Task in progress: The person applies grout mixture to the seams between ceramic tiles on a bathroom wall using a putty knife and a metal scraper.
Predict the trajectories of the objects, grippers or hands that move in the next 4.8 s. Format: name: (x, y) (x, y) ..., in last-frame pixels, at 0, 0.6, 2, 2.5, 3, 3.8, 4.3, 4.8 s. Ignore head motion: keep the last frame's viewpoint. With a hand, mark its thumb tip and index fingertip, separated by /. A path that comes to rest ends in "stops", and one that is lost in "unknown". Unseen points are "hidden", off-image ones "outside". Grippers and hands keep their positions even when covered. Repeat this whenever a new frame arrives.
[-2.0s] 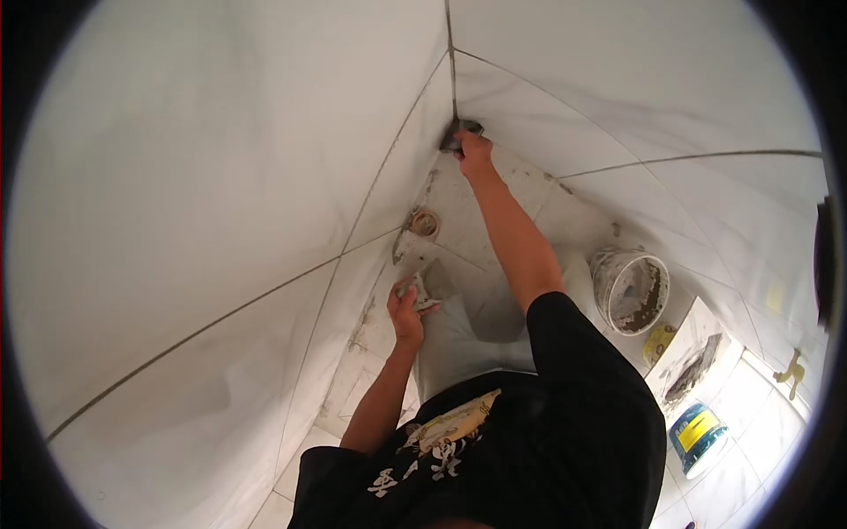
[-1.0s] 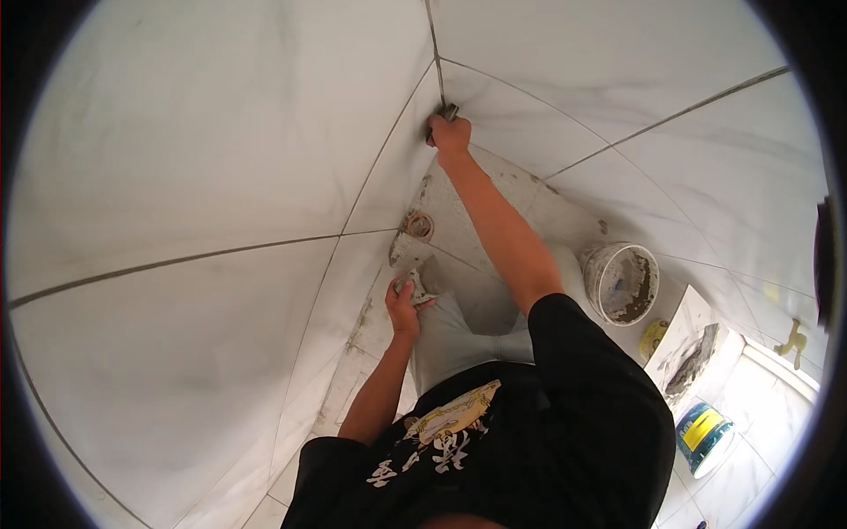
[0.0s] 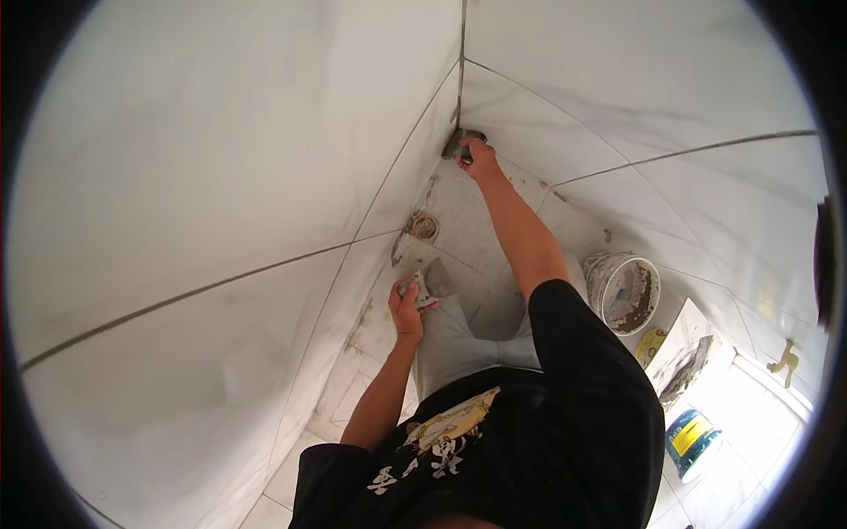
dark metal scraper with black handle: (461, 140) (466, 116) (534, 151) (518, 300) (467, 153) (465, 139) (470, 103) (542, 354)
grout-covered putty knife: (425, 286) (430, 286) (439, 305) (443, 319) (438, 293) (438, 291) (442, 298) (486, 334)
left hand: (413, 282)/(412, 273) (414, 287)/(413, 276) (419, 305)/(423, 294) (424, 326)/(438, 315) (418, 291)/(428, 283) (418, 292)/(429, 282) (421, 298)/(430, 290) (461, 338)/(474, 329)
right hand: (461, 139)/(464, 142) (466, 111)/(472, 113) (539, 173)/(536, 153) (539, 303)/(515, 299) (465, 152)/(468, 153) (469, 139)/(468, 140) (482, 98)/(483, 97) (561, 359)/(543, 351)

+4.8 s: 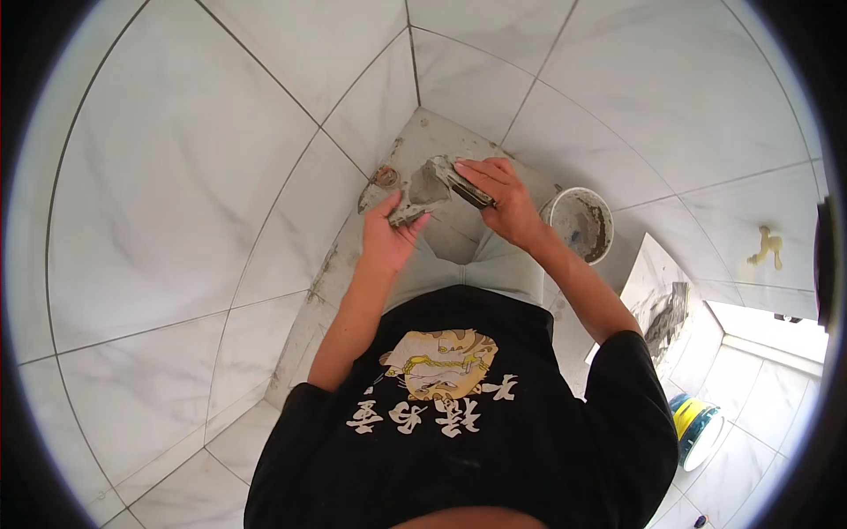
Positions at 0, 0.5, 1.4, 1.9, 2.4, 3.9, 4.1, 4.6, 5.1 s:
dark metal scraper with black handle: (464, 186) (499, 153) (482, 119) (423, 78) (417, 61) (415, 50) (410, 37) (401, 5) (416, 50)
grout-covered putty knife: (420, 194) (414, 177) (402, 133) (394, 210) stops
left hand: (397, 194)/(409, 190) (390, 160)/(399, 156) (387, 118)/(391, 119) (382, 206)/(384, 202) stops
right hand: (489, 205)/(459, 170) (527, 167)/(504, 141) (496, 125)/(490, 120) (424, 81)/(427, 82) (420, 58)/(423, 60) (420, 44)/(422, 47) (419, 28)/(420, 31) outside (418, 41)/(422, 43)

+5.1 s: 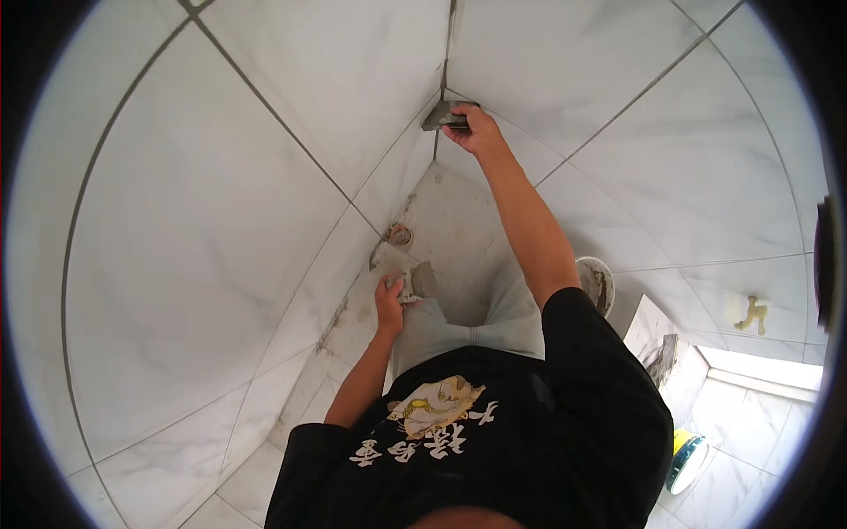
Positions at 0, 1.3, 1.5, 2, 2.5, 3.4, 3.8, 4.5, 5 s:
dark metal scraper with black handle: (449, 116) (450, 140) (446, 138) (452, 128) (445, 129) (449, 149) (443, 136) (444, 85) (456, 107)
right hand: (453, 107)/(455, 109) (456, 130)/(455, 134) (451, 128)/(451, 132) (461, 123)/(462, 124) (447, 120)/(450, 123) (454, 144)/(454, 144) (446, 130)/(447, 131) (451, 62)/(454, 66) (464, 96)/(463, 98)

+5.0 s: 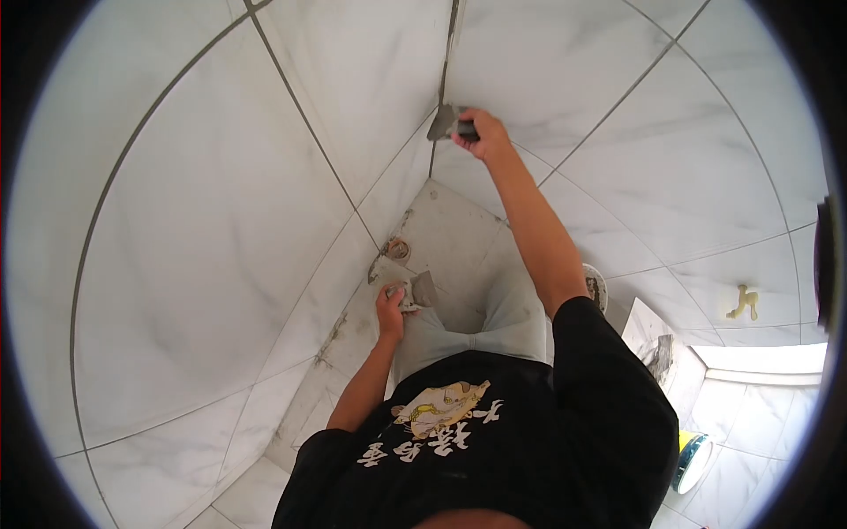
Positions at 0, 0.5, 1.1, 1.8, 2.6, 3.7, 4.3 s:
dark metal scraper with black handle: (453, 123) (448, 66) (447, 63) (491, 241) (456, 108) (454, 119) (460, 35)
grout-covered putty knife: (414, 292) (414, 293) (412, 294) (430, 262) (420, 308) stops
left hand: (399, 289)/(402, 283) (401, 289)/(402, 283) (402, 289)/(405, 284) (414, 244)/(416, 239) (408, 300)/(413, 294) stops
right hand: (461, 112)/(459, 114) (458, 44)/(458, 44) (462, 40)/(461, 44) (512, 249)/(489, 233) (462, 101)/(463, 103) (462, 107)/(461, 111) (475, 17)/(473, 22)

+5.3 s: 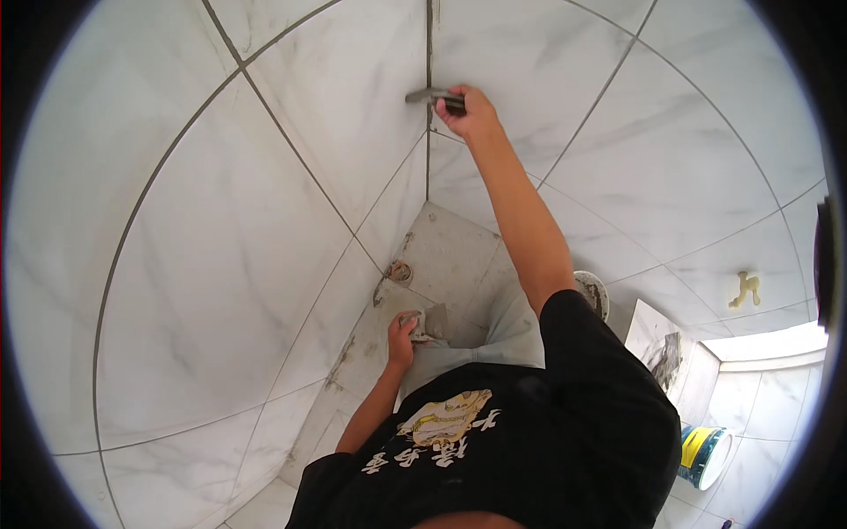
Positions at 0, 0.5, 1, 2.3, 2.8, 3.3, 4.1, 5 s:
dark metal scraper with black handle: (437, 98) (478, 37) (486, 120) (556, 267) (499, 269) (499, 167) (432, 69) (426, 106)
grout-covered putty knife: (423, 324) (423, 324) (423, 297) (441, 298) (440, 279) (422, 273) (417, 319) (417, 319)
left hand: (413, 319)/(418, 313) (411, 319)/(415, 312) (399, 299)/(407, 292) (414, 287)/(420, 278) (419, 260)/(425, 256) (402, 266)/(407, 259) (402, 315)/(406, 308) (403, 316)/(408, 309)
right hand: (452, 86)/(449, 90) (497, 34)/(489, 33) (496, 140)/(488, 118) (596, 262)/(538, 254) (517, 282)/(495, 263) (533, 150)/(481, 156) (426, 92)/(438, 62) (429, 125)/(433, 97)

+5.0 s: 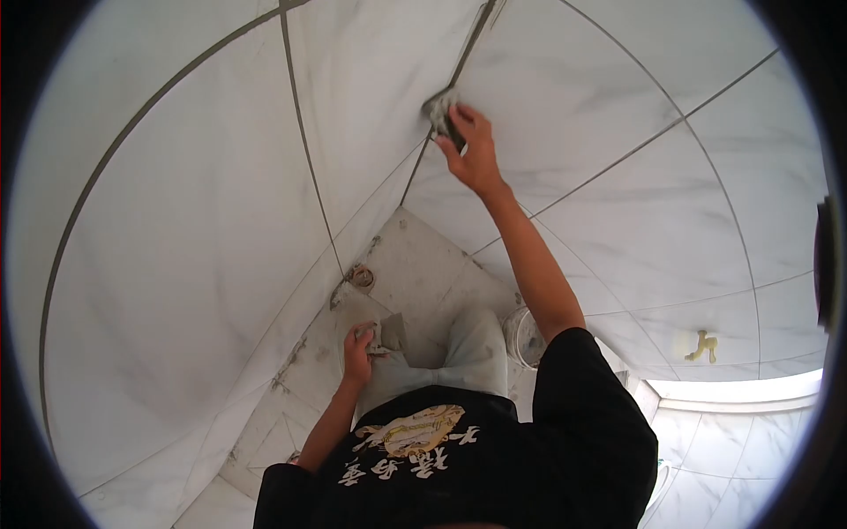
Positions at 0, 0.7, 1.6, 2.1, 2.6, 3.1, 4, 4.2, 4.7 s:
dark metal scraper with black handle: (445, 118) (500, 14) (444, 115) (465, 102) (444, 195) (479, 317) (484, 41) (453, 109) (504, 251)
grout-covered putty knife: (383, 336) (382, 336) (385, 335) (386, 333) (383, 330) (416, 311) (390, 354) (391, 354) (408, 330)
left hand: (369, 332)/(374, 324) (368, 331)/(374, 324) (371, 330)/(375, 322) (371, 329)/(376, 322) (369, 324)/(374, 319) (396, 313)/(408, 307) (373, 351)/(382, 346) (372, 350)/(381, 345) (388, 331)/(399, 327)
right hand: (443, 138)/(455, 110) (497, 29)/(516, 0) (442, 137)/(453, 110) (460, 124)/(473, 95) (443, 209)/(447, 189) (483, 335)/(479, 307) (477, 64)/(499, 36) (450, 130)/(463, 106) (530, 255)/(498, 242)

